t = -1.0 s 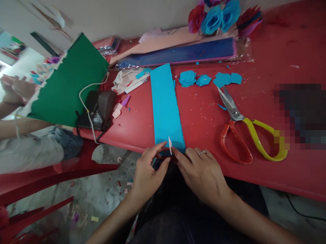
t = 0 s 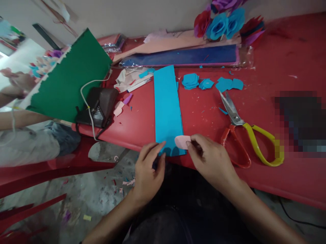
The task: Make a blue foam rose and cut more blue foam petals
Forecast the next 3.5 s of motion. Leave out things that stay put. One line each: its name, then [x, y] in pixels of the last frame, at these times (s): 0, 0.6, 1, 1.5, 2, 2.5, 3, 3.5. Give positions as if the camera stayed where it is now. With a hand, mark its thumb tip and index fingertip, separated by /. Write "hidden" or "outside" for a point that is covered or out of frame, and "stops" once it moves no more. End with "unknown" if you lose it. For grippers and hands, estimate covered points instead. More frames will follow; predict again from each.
pink petal template: [182, 142] [164, 148] [163, 148] [162, 147] [161, 148] [160, 145] stops
left hand: [162, 154]/[166, 142] [153, 156]/[155, 150] [154, 152]/[159, 147] [149, 144]/[160, 146] [160, 150]/[163, 146] [157, 148]/[156, 145] [156, 146]/[156, 142] [159, 142]/[160, 138]
right hand: [190, 143]/[190, 146] [165, 141]/[164, 142] [164, 141]/[164, 142] [164, 141]/[164, 142] [164, 141]/[163, 140] [177, 165]/[176, 162] [163, 146]/[170, 140] [194, 150]/[194, 135]

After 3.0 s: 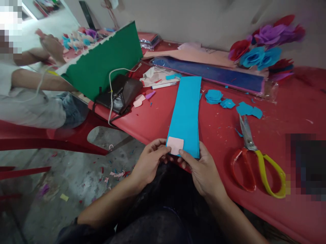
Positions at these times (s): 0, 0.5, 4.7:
pink petal template: [175, 145] [175, 146] [152, 147]
long blue foam strip stack: [186, 115] [185, 116] [176, 120]
red and yellow scissors: [252, 149] [252, 149] [189, 153]
left hand: [172, 146]/[172, 143] [176, 144]/[176, 140] [154, 146]/[146, 147]
right hand: [180, 148]/[186, 145] [208, 160]/[209, 147] [186, 159]/[184, 159]

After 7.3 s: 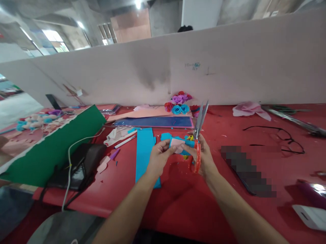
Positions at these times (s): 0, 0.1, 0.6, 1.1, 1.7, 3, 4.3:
pink petal template: [177, 145] [177, 146] [175, 147] [171, 144] [167, 142] [171, 147] [171, 149]
red and yellow scissors: [197, 138] [197, 139] [193, 140] [198, 138] [200, 137] [197, 138] [188, 143]
small blue foam petal blank: [183, 145] [184, 145] [182, 147] [174, 139] [174, 139] [177, 145] [172, 151]
left hand: [178, 146]/[178, 141] [178, 146]/[179, 141] [176, 145]/[176, 145] [166, 142]/[169, 139] [167, 139]/[164, 140] [173, 148]/[172, 140] [174, 145]/[169, 143]
right hand: [182, 146]/[190, 134] [183, 145]/[190, 134] [180, 147]/[186, 135] [187, 140]/[192, 135] [187, 142]/[194, 134] [185, 144]/[192, 136] [177, 151]/[183, 140]

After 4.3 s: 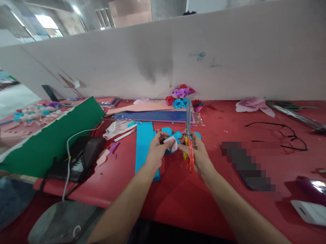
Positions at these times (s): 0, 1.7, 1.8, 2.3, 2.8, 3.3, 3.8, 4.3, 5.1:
pink petal template: [171, 144] [165, 138] [166, 137] [176, 146] [178, 146] [178, 149] [178, 149] [178, 146] [182, 144]
red and yellow scissors: [190, 138] [192, 154] [197, 147] [197, 138] [197, 139] [194, 140] [193, 140] [197, 140] [202, 138]
small blue foam petal blank: [172, 146] [164, 144] [164, 144] [174, 151] [175, 151] [175, 153] [174, 154] [177, 153] [181, 152]
left hand: [175, 139]/[170, 138] [168, 136]/[167, 137] [169, 136]/[168, 136] [182, 146]/[180, 143] [180, 143]/[173, 136] [177, 143]/[175, 142] [177, 143]/[173, 140] [183, 148]/[177, 138] [187, 147]/[185, 141]
right hand: [178, 145]/[184, 134] [193, 159]/[187, 155] [191, 151]/[188, 147] [184, 146]/[189, 136] [184, 145]/[190, 135] [182, 147]/[187, 136] [182, 148]/[187, 136] [184, 145]/[190, 135] [188, 143]/[196, 134]

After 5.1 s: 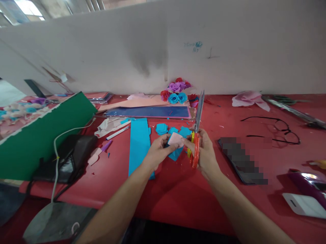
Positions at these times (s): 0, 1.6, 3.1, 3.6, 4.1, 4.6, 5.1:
pink petal template: [176, 140] [164, 138] [168, 147] [170, 143] [173, 145] [174, 141] [176, 147]
red and yellow scissors: [197, 134] [188, 160] [207, 164] [203, 151] [191, 136] [198, 136] [193, 144]
small blue foam petal blank: [175, 149] [161, 147] [162, 154] [169, 140] [173, 144] [175, 139] [178, 147]
left hand: [181, 144]/[179, 138] [167, 137]/[166, 136] [172, 146]/[170, 144] [172, 142]/[176, 141] [174, 146]/[175, 140] [175, 143]/[174, 141] [179, 148]/[180, 149]
right hand: [183, 140]/[190, 130] [188, 163]/[182, 160] [204, 175]/[199, 167] [199, 155]/[194, 154] [179, 147]/[184, 131] [184, 145]/[189, 131] [182, 150]/[184, 138]

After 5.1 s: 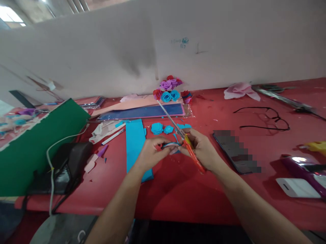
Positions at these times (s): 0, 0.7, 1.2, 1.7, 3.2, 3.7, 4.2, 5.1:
pink petal template: [171, 146] [139, 120] [149, 126] [149, 128] [150, 131] [155, 133] [152, 133] [153, 136]
red and yellow scissors: [186, 140] [173, 149] [173, 148] [174, 149] hidden hidden [176, 149] [185, 143]
small blue foam petal blank: [172, 145] [146, 115] [154, 122] [154, 124] [146, 128] [150, 127] [148, 127] [152, 131]
left hand: [173, 146]/[175, 146] [138, 118]/[138, 120] [148, 123]/[148, 126] [148, 124]/[149, 126] [150, 126]/[148, 129] [154, 128]/[153, 129] [153, 128]/[151, 130] [155, 132]/[154, 132]
right hand: [177, 147]/[178, 136] [172, 155]/[168, 152] [171, 154]/[168, 151] [174, 153]/[169, 152] unknown

